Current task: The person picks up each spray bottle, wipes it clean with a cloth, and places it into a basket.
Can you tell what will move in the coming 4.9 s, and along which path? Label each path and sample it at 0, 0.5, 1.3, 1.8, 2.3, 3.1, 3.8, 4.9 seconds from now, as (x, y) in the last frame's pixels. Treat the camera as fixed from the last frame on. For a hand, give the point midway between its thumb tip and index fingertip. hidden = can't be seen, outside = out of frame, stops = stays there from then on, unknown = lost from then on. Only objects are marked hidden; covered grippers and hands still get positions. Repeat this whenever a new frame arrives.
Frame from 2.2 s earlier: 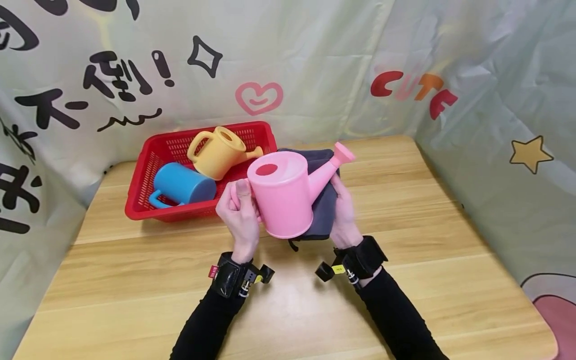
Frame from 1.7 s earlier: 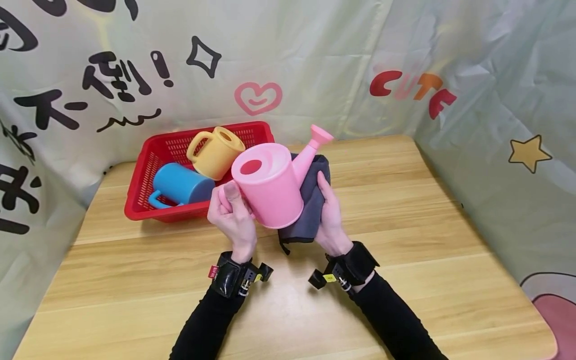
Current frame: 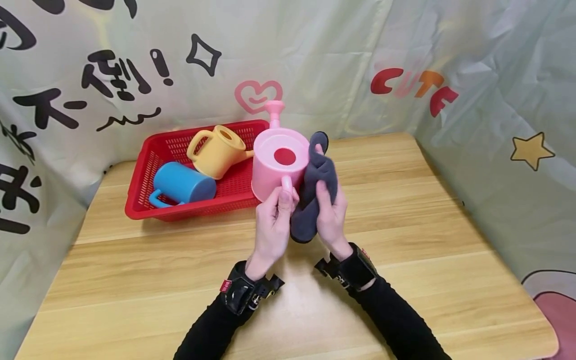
pink watering can: (279, 165) (287, 164) (283, 167) (286, 171) (288, 175) (294, 179) (297, 178) (293, 175)
dark grey cloth: (313, 187) (318, 193) (323, 193) (317, 202) (322, 195) (328, 194) (330, 197) (334, 186)
left hand: (299, 197) (306, 203) (310, 204) (311, 213) (310, 213) (308, 214) (310, 219) (303, 213)
right hand: (323, 165) (326, 172) (333, 162) (320, 167) (328, 163) (338, 161) (339, 159) (349, 153)

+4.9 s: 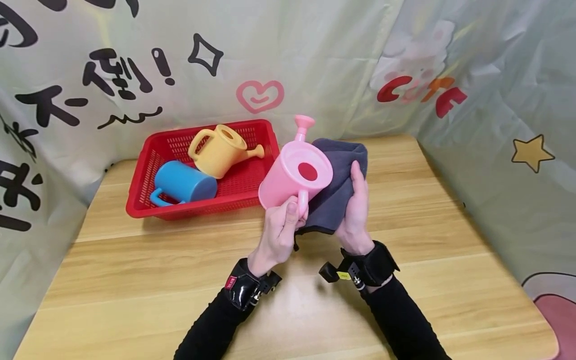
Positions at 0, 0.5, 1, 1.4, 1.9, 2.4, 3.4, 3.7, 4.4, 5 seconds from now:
pink watering can: (294, 177) (294, 175) (290, 172) (275, 169) (243, 149) (238, 157) (240, 166) (237, 171) stops
dark grey cloth: (335, 188) (319, 203) (327, 192) (342, 180) (343, 179) (342, 179) (342, 179) (345, 178) (366, 166) (330, 192)
left hand: (304, 215) (300, 218) (293, 212) (264, 196) (229, 171) (210, 151) (224, 171) (220, 181) (194, 175) (144, 180)
right hand: (351, 155) (329, 165) (345, 160) (373, 153) (375, 152) (374, 151) (373, 149) (375, 149) (387, 141) (325, 195)

